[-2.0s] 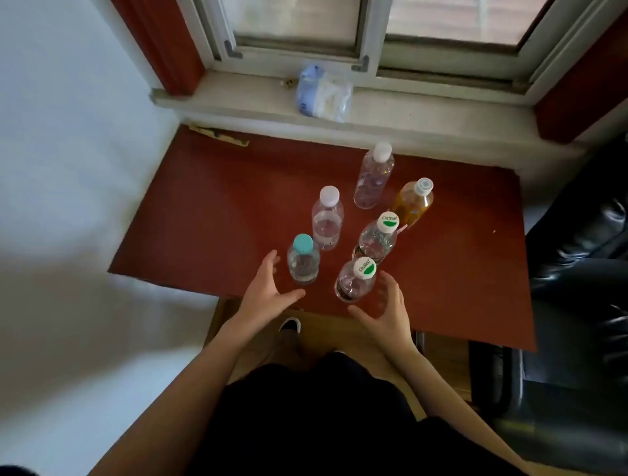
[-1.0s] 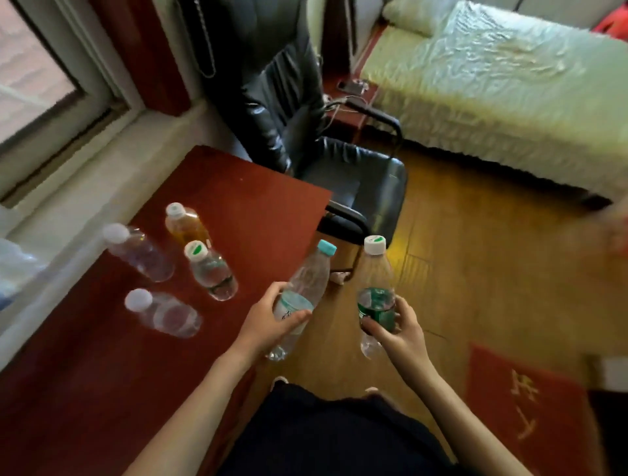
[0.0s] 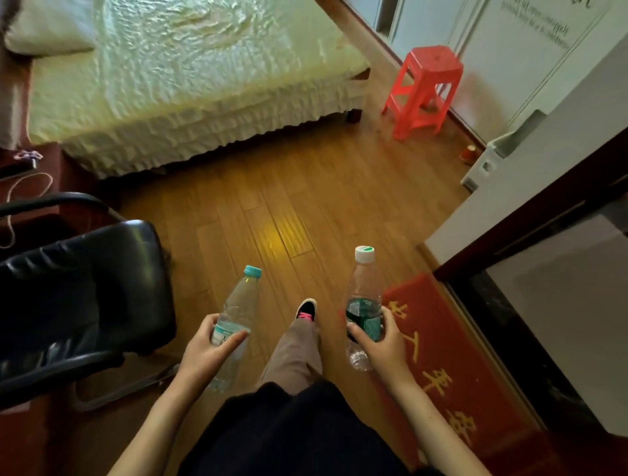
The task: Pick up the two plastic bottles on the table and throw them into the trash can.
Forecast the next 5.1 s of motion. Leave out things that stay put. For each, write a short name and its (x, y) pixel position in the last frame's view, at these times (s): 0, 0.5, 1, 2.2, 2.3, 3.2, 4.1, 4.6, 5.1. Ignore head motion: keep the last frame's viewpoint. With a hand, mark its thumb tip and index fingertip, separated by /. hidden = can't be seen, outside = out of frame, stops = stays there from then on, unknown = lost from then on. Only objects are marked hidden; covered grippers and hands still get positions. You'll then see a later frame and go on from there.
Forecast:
clear bottle with teal cap: (235, 326) (329, 132) (373, 67) (513, 16) (522, 18) (528, 129) (509, 157) (501, 172) (498, 172)
white-capped bottle with green label: (363, 309) (416, 173) (446, 82) (557, 44) (569, 43) (542, 138) (525, 153) stops
left hand: (248, 333)/(235, 321) (338, 133)/(329, 132) (382, 65)/(373, 68) (518, 11)/(513, 14) (528, 14)/(523, 17) (528, 125)/(528, 129) (509, 156)/(507, 155) (500, 172)/(497, 171) (515, 141)/(516, 143)
right hand: (349, 327)/(361, 312) (401, 180)/(415, 177) (435, 84)/(446, 83) (543, 42)/(551, 51) (556, 39)/(563, 50) (534, 131)/(535, 142) (516, 151)/(521, 153) stops

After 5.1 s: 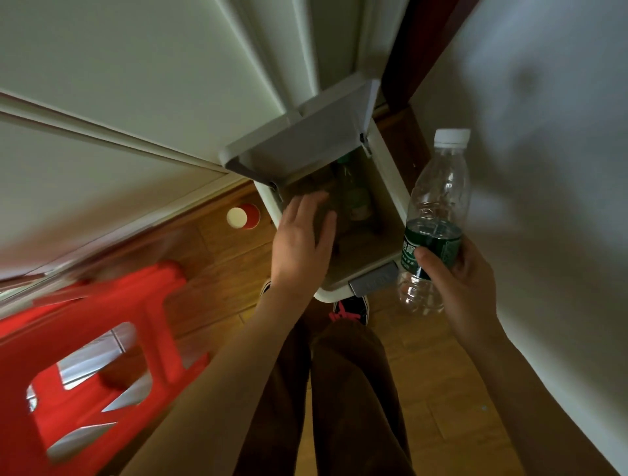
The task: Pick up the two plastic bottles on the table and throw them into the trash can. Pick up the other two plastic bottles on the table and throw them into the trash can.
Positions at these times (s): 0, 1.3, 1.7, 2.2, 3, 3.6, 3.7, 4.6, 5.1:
white-capped bottle with green label: (433, 224) (341, 201) (326, 206) hidden hidden hidden hidden hidden hidden
left hand: (330, 211)/(324, 193) (288, 218)/(285, 222) (288, 218)/(287, 221) unknown
right hand: (419, 253)/(429, 228) (337, 238)/(346, 206) (336, 225)/(352, 202) unknown

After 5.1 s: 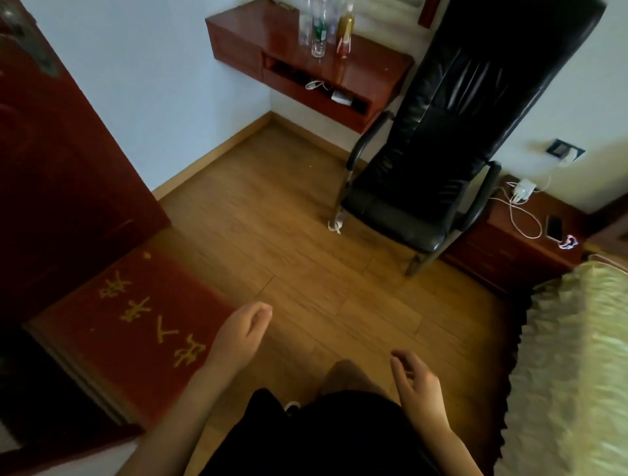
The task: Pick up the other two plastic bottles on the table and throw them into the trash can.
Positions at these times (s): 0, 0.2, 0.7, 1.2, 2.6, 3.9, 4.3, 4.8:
clear bottle with white cap and pale label: (306, 24) (306, 24) (306, 24) (306, 24) (308, 23) (317, 65) (323, 112) (377, 197)
white-capped bottle with green picture label: (320, 29) (320, 29) (320, 29) (320, 29) (320, 28) (286, 89) (268, 133) (293, 224)
left hand: (269, 310)/(274, 308) (283, 258)/(286, 260) (262, 154)/(264, 158) (241, 64)/(245, 70) (304, 16)/(308, 12) (315, 51)/(318, 57) (320, 101)/(322, 102) (374, 182)/(378, 193)
right hand: (390, 360)/(386, 356) (385, 289)/(381, 288) (340, 128)/(337, 130) (312, 83)/(309, 85) (311, 24)/(324, 25) (284, 81)/(288, 89) (271, 124)/(271, 136) (298, 218)/(296, 225)

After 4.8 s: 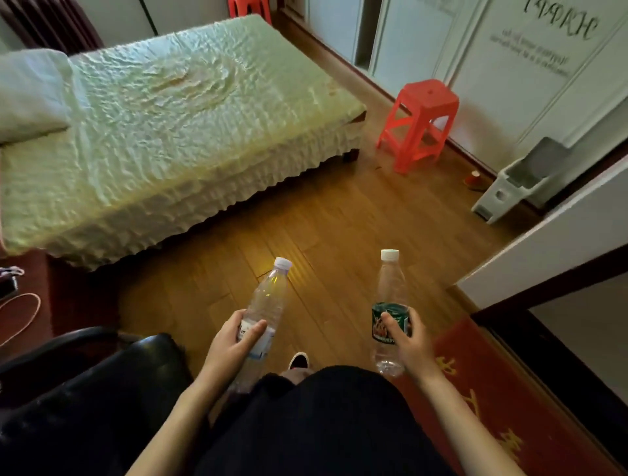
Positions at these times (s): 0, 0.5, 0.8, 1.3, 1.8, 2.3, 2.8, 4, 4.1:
clear bottle with white cap and pale label: (260, 322) (374, 165) (429, 105) (471, 72) (556, 34) (588, 44) (579, 95) (525, 181) (522, 183)
white-capped bottle with green picture label: (390, 314) (460, 199) (503, 126) (546, 84) (606, 72) outside (621, 99) (560, 163) (560, 163)
left hand: (267, 323)/(264, 317) (370, 183)/(367, 185) (420, 124)/(415, 128) (462, 90)/(456, 95) (548, 51)/(542, 56) (577, 58)/(572, 62) (566, 109)/(563, 108) (517, 186)/(513, 185) (514, 188)/(511, 187)
right hand: (384, 317)/(386, 311) (448, 222)/(453, 221) (485, 152)/(487, 154) (530, 110)/(532, 114) (588, 105)/(591, 108) outside (597, 129)/(597, 134) (547, 183)/(545, 186) (547, 183)/(545, 187)

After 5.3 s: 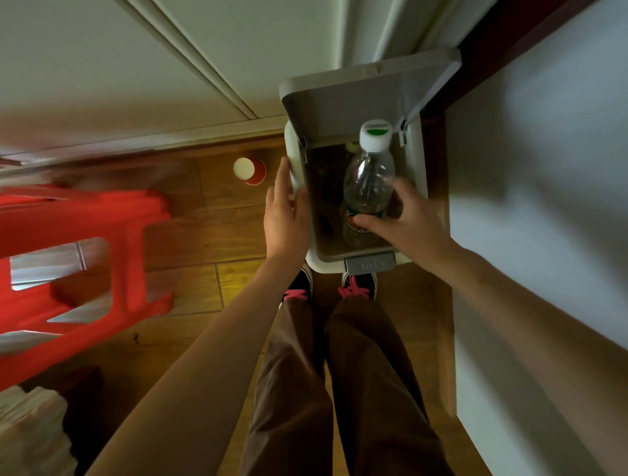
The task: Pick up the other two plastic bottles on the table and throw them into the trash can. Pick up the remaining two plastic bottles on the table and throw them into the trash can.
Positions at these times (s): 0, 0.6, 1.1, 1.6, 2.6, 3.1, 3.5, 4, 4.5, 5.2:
white-capped bottle with green picture label: (367, 188) (338, 189) (349, 184) (332, 178) hidden hidden hidden hidden hidden hidden
right hand: (355, 218)/(370, 183) (336, 217)/(346, 182) (343, 212)/(350, 188) (323, 204)/(333, 191) unknown

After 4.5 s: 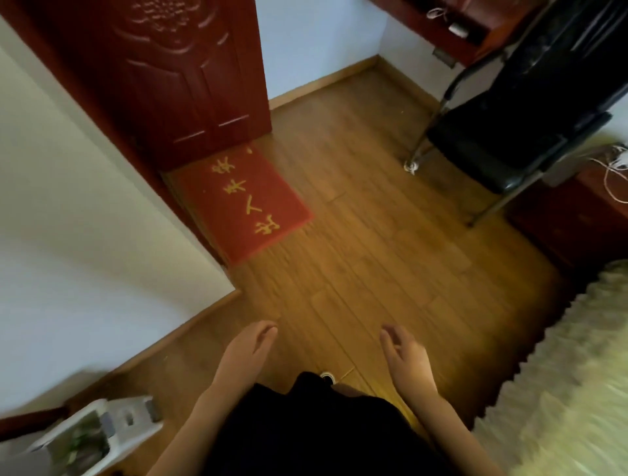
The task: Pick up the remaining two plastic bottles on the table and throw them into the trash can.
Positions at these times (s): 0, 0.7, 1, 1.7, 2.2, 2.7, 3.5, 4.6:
left hand: (275, 330)/(281, 328) (333, 137)/(334, 144) (373, 74)/(374, 83) (382, 2)/(385, 5) outside outside outside outside
right hand: (380, 331)/(377, 327) (421, 154)/(418, 159) (445, 117)/(442, 122) outside/(449, 1) outside outside outside outside

